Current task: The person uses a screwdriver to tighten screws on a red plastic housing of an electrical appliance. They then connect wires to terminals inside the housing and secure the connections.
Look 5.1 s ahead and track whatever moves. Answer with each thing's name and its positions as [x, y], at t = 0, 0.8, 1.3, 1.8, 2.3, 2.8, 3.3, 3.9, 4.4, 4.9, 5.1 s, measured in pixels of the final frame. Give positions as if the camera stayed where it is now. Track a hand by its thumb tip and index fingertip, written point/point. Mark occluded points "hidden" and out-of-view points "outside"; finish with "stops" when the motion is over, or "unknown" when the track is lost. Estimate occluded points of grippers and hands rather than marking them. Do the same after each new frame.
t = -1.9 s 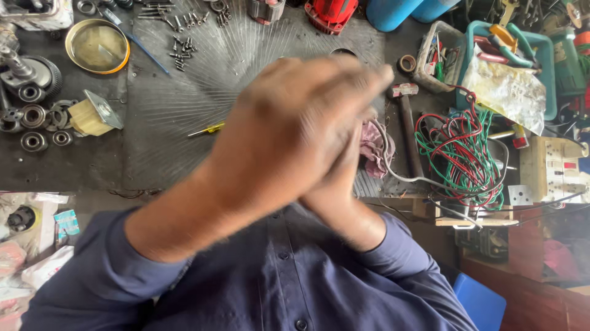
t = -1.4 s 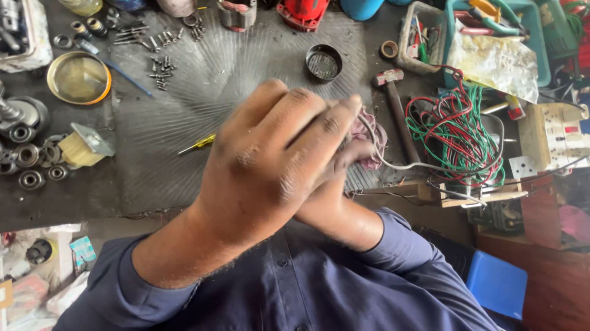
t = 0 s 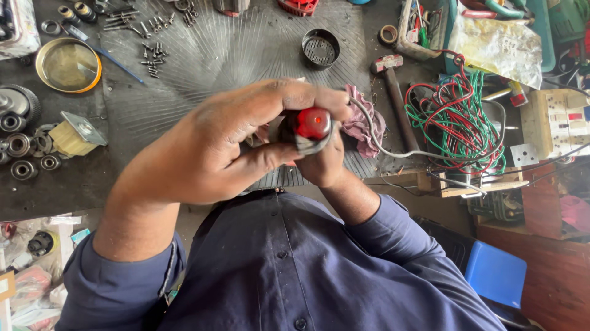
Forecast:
large screwdriver with cloth-wrapped red handle: [312, 126] [293, 140] [332, 126] [315, 140] [307, 135] [239, 157] [206, 172] [329, 49] [332, 57] [337, 45] [360, 37]
red electric circular saw: [289, 162] [289, 162] [289, 162] [289, 162] [289, 162] [306, 101] [307, 106] [324, 122] [324, 122] [324, 122] [319, 127]
red plastic handle cover: [306, 138] [323, 98] [323, 98] [323, 98] [323, 98] [335, 117] [341, 111] [333, 136] stops
left hand: [314, 162]/[328, 92] [295, 206]/[305, 94] [302, 144]/[302, 133] [297, 150]/[296, 138] [293, 145]/[300, 131] [294, 158]/[308, 136] [277, 156]/[280, 145] [342, 55]/[339, 57] [342, 64]/[344, 65] [342, 71]/[349, 65] [352, 73]/[348, 65]
right hand: [304, 132]/[286, 114] [286, 149]/[290, 145] [285, 145]/[303, 130] [293, 155]/[301, 143] [285, 162]/[299, 147] [288, 164]/[294, 149] [283, 158]/[287, 147] unknown

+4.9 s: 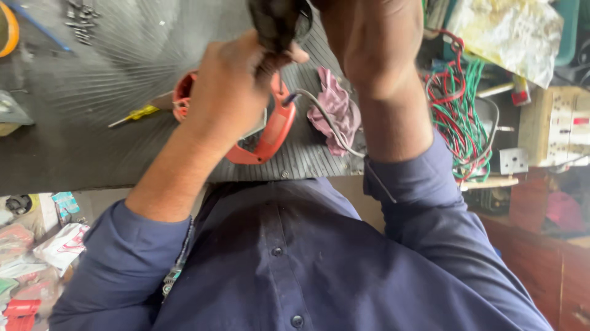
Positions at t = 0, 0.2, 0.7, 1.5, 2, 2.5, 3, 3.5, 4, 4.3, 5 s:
large screwdriver with cloth-wrapped red handle: [275, 22] [292, 17] [318, 49] [345, 47] [324, 73] [310, 67] [294, 31] [331, 12] [330, 20] [325, 45] [340, 36]
red electric circular saw: [254, 124] [247, 127] [250, 127] [258, 119] [245, 132] [247, 134] [251, 132] [258, 126] [256, 127] [250, 134] [249, 135]
left hand: [283, 57]/[290, 50] [294, 61]/[289, 49] [280, 86]/[283, 78] [282, 88]/[278, 80] [277, 99]/[270, 104] [279, 81]/[281, 83] [279, 89]/[264, 96] [284, 79]/[287, 77] [298, 80]/[292, 76] [291, 90]/[279, 94] [295, 86]/[282, 89]

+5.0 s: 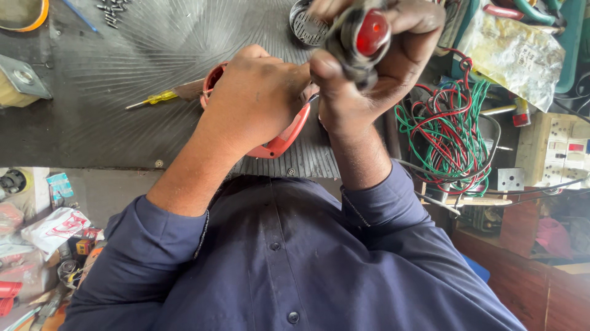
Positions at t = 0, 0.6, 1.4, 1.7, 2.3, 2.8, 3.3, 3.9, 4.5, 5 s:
large screwdriver with cloth-wrapped red handle: [361, 41] [374, 23] [379, 21] [365, 2] [358, 6] [346, 14] [357, 26] [346, 28] [311, 17] [336, 17]
red electric circular saw: [263, 129] [262, 127] [280, 120] [280, 120] [280, 120] [280, 120] [280, 120] [280, 120] [243, 93] [255, 98]
left hand: [311, 87]/[297, 88] [314, 86]/[310, 57] [387, 88]/outside [390, 45]/outside [378, 56]/outside [361, 95]/outside [336, 56]/[328, 24] [351, 80]/[316, 37] [329, 73]/[327, 53] [310, 79]/[322, 62]
right hand: [390, 76]/outside [413, 38]/[353, 5] [365, 55]/[355, 16] [349, 70]/[350, 24] [340, 59]/[338, 35] [318, 75]/[311, 65] [305, 83]/[305, 57] [309, 85]/[307, 76] [315, 90]/[309, 87] [316, 95]/[307, 84]

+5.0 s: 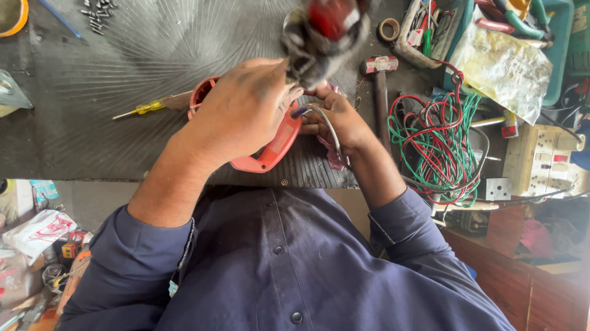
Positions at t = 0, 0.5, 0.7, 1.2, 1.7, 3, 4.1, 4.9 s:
large screwdriver with cloth-wrapped red handle: [324, 37] [256, 39] [233, 39] [240, 33] [249, 31] [254, 26] [286, 24] [218, 23]
red electric circular saw: [242, 120] [259, 121] [258, 115] [257, 116] [262, 115] [262, 113] [270, 121] [257, 113]
left hand: [299, 98]/[310, 82] [261, 43]/[259, 42] [231, 24]/[230, 31] [245, 30]/[245, 34] [252, 35]/[251, 35] [259, 35]/[258, 38] [300, 58]/[287, 46] [220, 30]/[212, 28]
right hand: [305, 105]/[296, 93] [309, 94]/[301, 93] [304, 99]/[292, 105] [304, 98]/[294, 102] [303, 97]/[295, 106] [307, 89]/[294, 102] [307, 95]/[296, 104] [300, 106]/[299, 91]

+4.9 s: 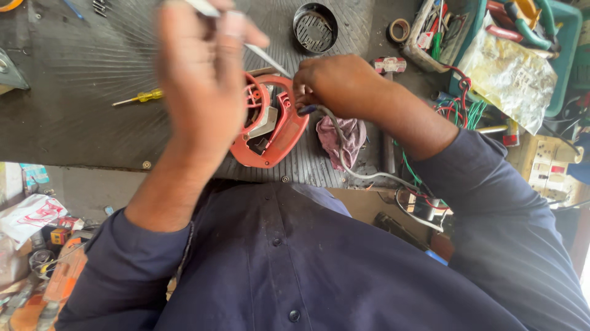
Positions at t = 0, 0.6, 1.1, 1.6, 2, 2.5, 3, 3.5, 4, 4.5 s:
large screwdriver with cloth-wrapped red handle: [221, 20] [125, 69] [124, 64] stops
red electric circular saw: [258, 115] [245, 113] [243, 109] [244, 110] [244, 110] [245, 112] [242, 110] [242, 111] [241, 110] [238, 108]
small metal screw: hidden hidden hidden hidden [300, 106] hidden hidden hidden [304, 86] [251, 33]
left hand: [224, 25]/[216, 22] [106, 100]/[105, 94] [159, 100]/[160, 82] [196, 98]/[194, 85] [203, 101]/[198, 88] [207, 106]/[200, 92] [203, 104]/[199, 91] [200, 107]/[195, 93] [184, 109]/[183, 93] [195, 140]/[172, 88]
right hand: [303, 106]/[302, 90] [299, 106]/[299, 94] [301, 107]/[299, 91] [298, 100]/[300, 88] [305, 107]/[301, 92] [304, 107]/[297, 100] [306, 102]/[298, 95] [299, 110]/[292, 102] [303, 74]/[304, 84] [328, 60]/[341, 29]

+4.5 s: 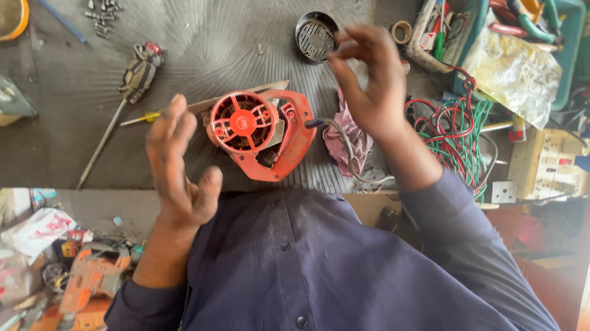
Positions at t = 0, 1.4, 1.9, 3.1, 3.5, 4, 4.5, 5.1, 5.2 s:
red electric circular saw: [254, 129] [287, 117] [278, 148] [287, 128] [289, 129] [284, 139] [275, 151] [274, 163] [280, 160]
red plastic handle cover: [295, 150] [269, 177] [205, 131] [199, 120] stops
grey power cord: [352, 167] [352, 167] [352, 167] [352, 167] [352, 167] [342, 201] [360, 211] [357, 211] [369, 210]
small metal screw: [260, 49] [260, 49] [260, 49] [298, 20] hidden hidden hidden hidden hidden
left hand: [214, 163]/[189, 115] [230, 209]/[238, 183] [174, 172]/[176, 157] [314, 13]/[316, 12] [214, 95]/[215, 86] [235, 193]/[231, 176] [238, 211]/[246, 186] [257, 213]/[264, 190] [270, 211]/[276, 182]
right hand: [337, 72]/[350, 44] [337, 131]/[328, 132] [335, 167]/[324, 167] [325, 159]/[304, 152] [323, 160]/[301, 150] [309, 186]/[329, 175] [275, 205]/[296, 200] [293, 213]/[313, 215] [310, 200]/[324, 196]

